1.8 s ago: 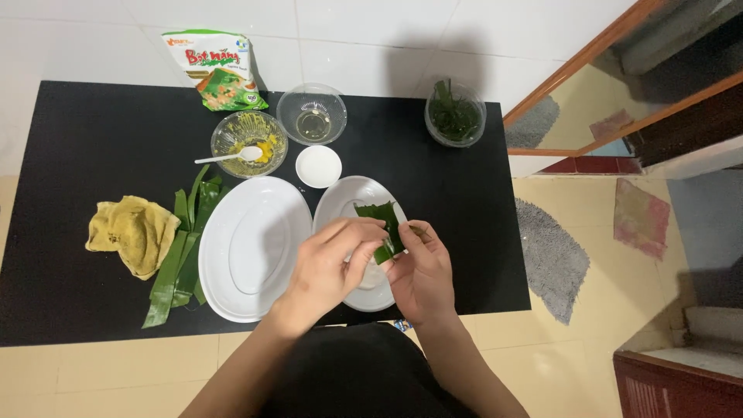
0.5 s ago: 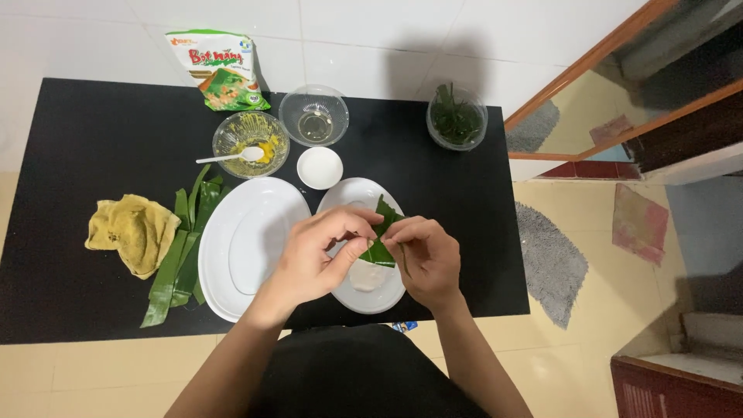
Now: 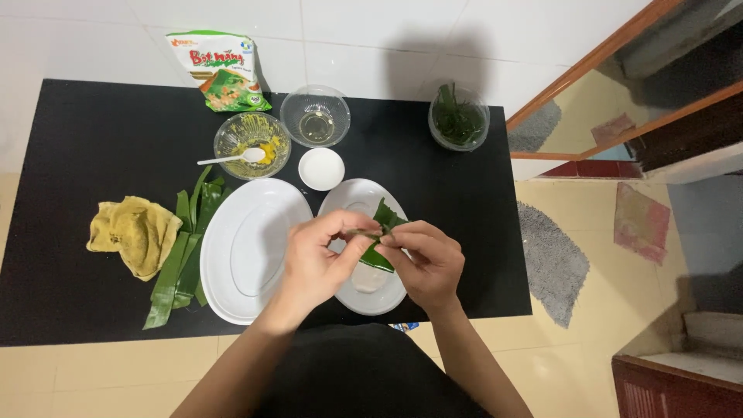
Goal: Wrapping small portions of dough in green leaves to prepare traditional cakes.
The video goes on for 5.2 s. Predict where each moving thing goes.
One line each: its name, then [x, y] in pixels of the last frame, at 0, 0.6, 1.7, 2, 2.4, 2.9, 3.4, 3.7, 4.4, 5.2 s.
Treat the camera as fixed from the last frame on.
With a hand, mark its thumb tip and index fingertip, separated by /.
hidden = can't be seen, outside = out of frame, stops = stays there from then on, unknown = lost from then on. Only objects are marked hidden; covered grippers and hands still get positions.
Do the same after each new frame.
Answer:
small green leaf-wrapped cake: [382, 240] [383, 238] [381, 238] [379, 242] [381, 250] [383, 254] [388, 260] [392, 265] [405, 281] [401, 286]
left hand: [375, 232]/[376, 229] [378, 232]/[387, 229] [377, 232]/[385, 220] [375, 235]/[383, 235] [370, 241]/[376, 239] [376, 261]/[383, 249] [378, 255]/[378, 253] [376, 259]/[373, 260] [385, 281]/[380, 284] [387, 275]/[383, 265]
right hand: [381, 239]/[383, 239] [385, 234]/[392, 229] [386, 234]/[387, 232] [384, 237]/[387, 237] [386, 241]/[389, 242] [386, 248]/[390, 249] [392, 249]/[397, 253] [405, 256]/[412, 261] [420, 262]/[430, 264] [410, 267]/[422, 265]

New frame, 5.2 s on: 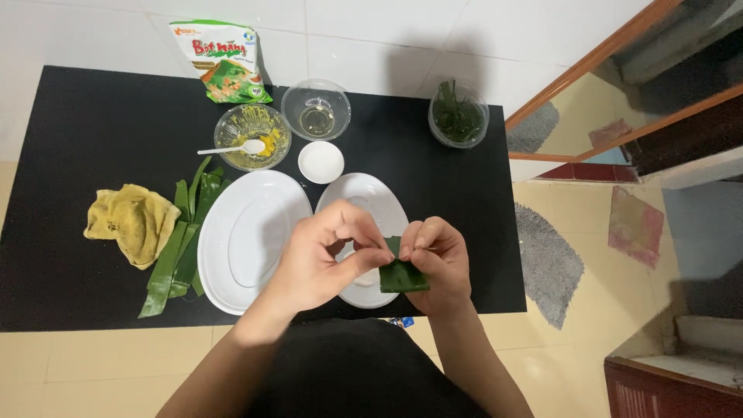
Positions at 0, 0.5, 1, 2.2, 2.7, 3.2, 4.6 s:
small green leaf-wrapped cake: [402, 268] [392, 271] [385, 270] [371, 246] [370, 245] [374, 242] [388, 259]
left hand: [389, 255]/[385, 245] [390, 256]/[381, 246] [388, 260]/[391, 247] [369, 222]/[371, 216] [365, 219]/[364, 210] [368, 227]/[377, 227] [373, 246]/[372, 246]
right hand: [410, 251]/[422, 250] [396, 262]/[412, 255] [388, 258]/[397, 245] [384, 232]/[384, 230] [382, 232]/[384, 231] [386, 230]/[390, 231] [414, 248]/[415, 254]

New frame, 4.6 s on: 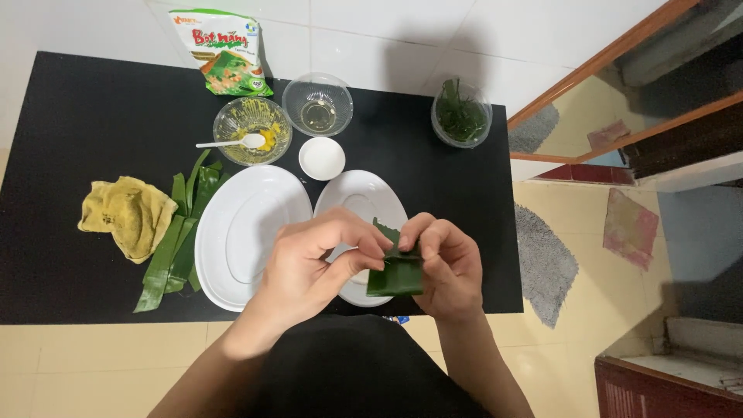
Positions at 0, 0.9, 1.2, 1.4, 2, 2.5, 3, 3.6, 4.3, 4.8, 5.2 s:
small green leaf-wrapped cake: [396, 265] [424, 268] [426, 265] [424, 262] [365, 226] [373, 241] [265, 198] [267, 188] [260, 196] stops
yellow cloth: [129, 216] [129, 216] [129, 216] [129, 216] [129, 216] [129, 216] [129, 216] [129, 216] [107, 195] [94, 194] [213, 186]
left hand: [382, 253]/[382, 253] [365, 244]/[363, 247] [353, 241]/[353, 241] [352, 238]/[354, 231] [361, 236]/[363, 228] [371, 240]/[370, 240] [268, 201]/[261, 193] [262, 204]/[263, 203] [143, 205]/[118, 194] [130, 214]/[113, 226] [246, 164]/[238, 173]
right hand: [422, 254]/[423, 260] [469, 257]/[462, 256] [470, 253]/[463, 252] [465, 252]/[462, 252] [427, 240]/[413, 215] [385, 239]/[382, 231] [435, 229]/[421, 219] [437, 250]/[445, 226] [397, 230]/[405, 201] [383, 232]/[392, 208] [406, 190]/[385, 159]

